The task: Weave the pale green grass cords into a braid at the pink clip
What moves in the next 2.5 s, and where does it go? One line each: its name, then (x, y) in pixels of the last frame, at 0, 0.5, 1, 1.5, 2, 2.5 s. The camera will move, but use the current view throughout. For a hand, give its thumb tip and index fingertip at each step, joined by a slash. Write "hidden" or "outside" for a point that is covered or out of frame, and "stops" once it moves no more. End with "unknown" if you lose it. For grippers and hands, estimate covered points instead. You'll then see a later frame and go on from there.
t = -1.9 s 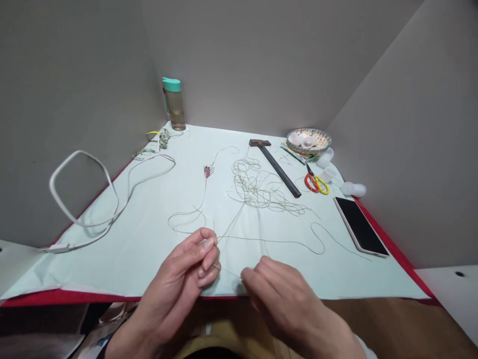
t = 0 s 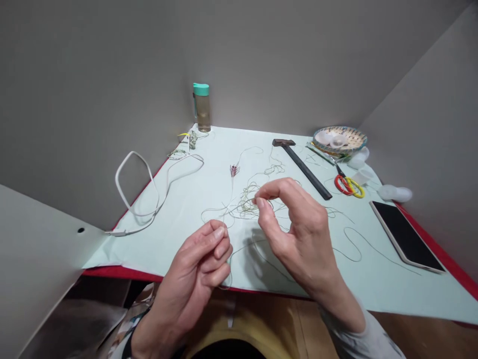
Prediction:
pale green grass cords: (246, 204) (255, 204) (265, 205) (277, 207) (275, 204) (274, 203)
left hand: (233, 230)/(222, 240) (229, 222)/(225, 232) (243, 229)/(237, 233) (261, 247)/(249, 234) (258, 245)/(253, 232) (259, 246)/(255, 229)
right hand: (264, 201)/(258, 208) (243, 276)/(224, 268) (253, 292)/(237, 295) (262, 251)/(260, 258) (261, 240)/(262, 254) (256, 241)/(252, 247)

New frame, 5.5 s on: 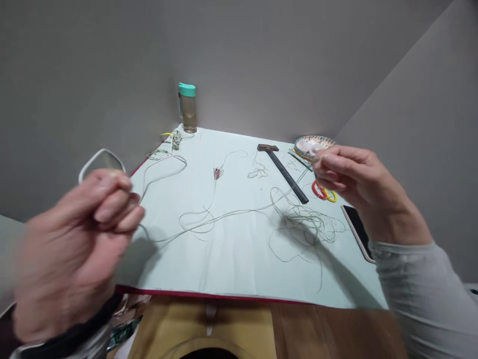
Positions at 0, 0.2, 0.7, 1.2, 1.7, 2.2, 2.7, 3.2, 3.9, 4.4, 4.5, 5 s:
pale green grass cords: (276, 206) (260, 222) (262, 228) (263, 236) (247, 243) (239, 238) (237, 242) (233, 242) (235, 241) (237, 245) stops
left hand: (137, 192)/(133, 188) (207, 203)/(208, 205) (257, 230)/(260, 238) (256, 233)/(262, 234) (238, 236)/(245, 243) (233, 232)/(238, 235) (226, 240)/(234, 247) (218, 245)/(232, 238) (223, 239)/(231, 247) (219, 243)/(230, 248) (221, 243)/(232, 249) (227, 242)/(230, 247)
right hand: (319, 157)/(317, 169) (287, 186)/(286, 205) (271, 225)/(263, 242) (262, 237)/(263, 256) (244, 238)/(247, 253) (238, 238)/(236, 244) (243, 246)/(236, 251) (243, 246)/(232, 246) (245, 248)/(238, 258) (246, 247)/(239, 246) (248, 246)/(240, 249) (249, 246)/(246, 251)

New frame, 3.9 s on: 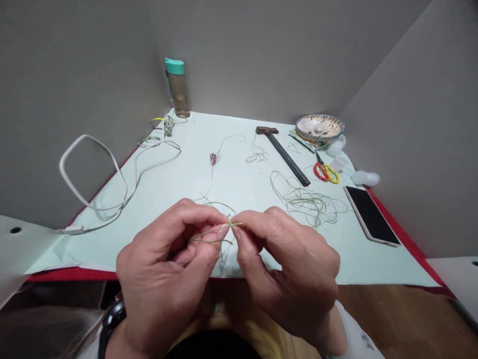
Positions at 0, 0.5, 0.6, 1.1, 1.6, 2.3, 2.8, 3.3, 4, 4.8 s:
pale green grass cords: (230, 223) (233, 227) (233, 227) (236, 228) (237, 234) (234, 237) (235, 232) (233, 237) (233, 234) (237, 239)
left hand: (218, 222)/(226, 230) (214, 227)/(226, 231) (216, 227)/(228, 233) (223, 225)/(226, 231) (226, 232)/(232, 241) (223, 233)/(238, 247) (227, 231)/(240, 251) (227, 234)/(232, 250) (230, 235)/(230, 252) (236, 236)/(232, 257)
right hand: (241, 230)/(234, 241) (242, 229)/(235, 229) (244, 228)/(237, 232) (246, 228)/(243, 233) (245, 236)/(244, 244) (244, 237)/(239, 244) (245, 235)/(241, 242) (244, 234)/(237, 240) (232, 236)/(235, 240) (256, 242)/(246, 255)

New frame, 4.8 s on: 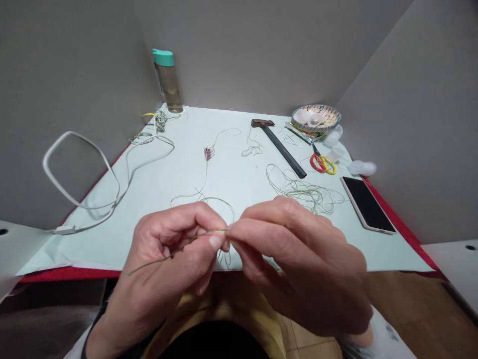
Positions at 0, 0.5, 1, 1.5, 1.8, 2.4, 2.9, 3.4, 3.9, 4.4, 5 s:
pale green grass cords: (226, 231) (229, 226) (232, 229) (232, 228) (233, 225) (233, 224) (238, 225) (236, 222) (232, 220) (228, 219) (234, 222)
left hand: (225, 229)/(222, 250) (228, 225)/(225, 252) (231, 222)/(227, 250) (233, 227)/(232, 250) (231, 223)/(231, 248) (231, 225)/(230, 249) (236, 225)/(237, 245) (224, 218)/(230, 237) (221, 220)/(236, 236) (220, 217)/(226, 235) (224, 218)/(230, 244)
right hand: (245, 234)/(235, 247) (244, 237)/(237, 246) (241, 223)/(235, 232) (244, 232)/(236, 240) (245, 227)/(237, 235) (245, 222)/(235, 231) (247, 224)/(245, 232) (243, 221)/(241, 232) (242, 215)/(236, 227) (236, 214)/(234, 225) (240, 219)/(238, 231)

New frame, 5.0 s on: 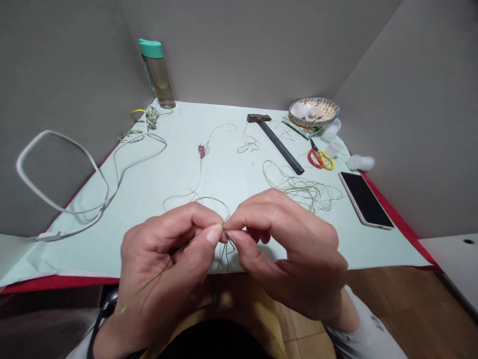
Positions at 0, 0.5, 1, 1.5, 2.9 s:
left hand: (214, 224)/(221, 252) (220, 228)/(225, 254) (227, 225)/(224, 253) (225, 221)/(225, 246) (223, 209)/(218, 223)
right hand: (231, 225)/(228, 239) (233, 230)/(234, 239) (237, 226)/(239, 244) (237, 228)/(237, 241) (231, 229)/(231, 238)

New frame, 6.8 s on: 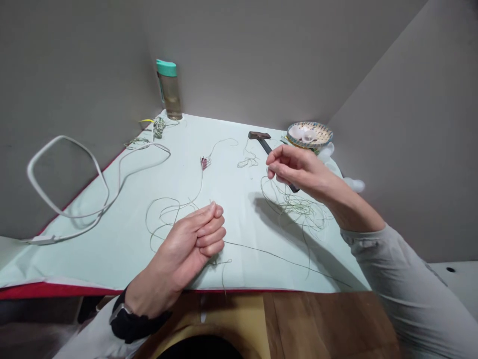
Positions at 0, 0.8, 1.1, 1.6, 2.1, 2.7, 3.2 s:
pale green grass cords: (291, 207) (289, 212) (297, 210) (286, 213) (255, 213) (182, 231) (189, 227)
left hand: (219, 208)/(213, 221) (203, 195)/(207, 198) (168, 175)/(169, 176) (141, 186)/(139, 212) (121, 197)/(141, 215) (179, 224)/(194, 187) (184, 218)/(186, 241)
right hand: (269, 163)/(271, 165) (308, 253)/(296, 243) (376, 226)/(369, 220) (331, 216)/(330, 215) unknown

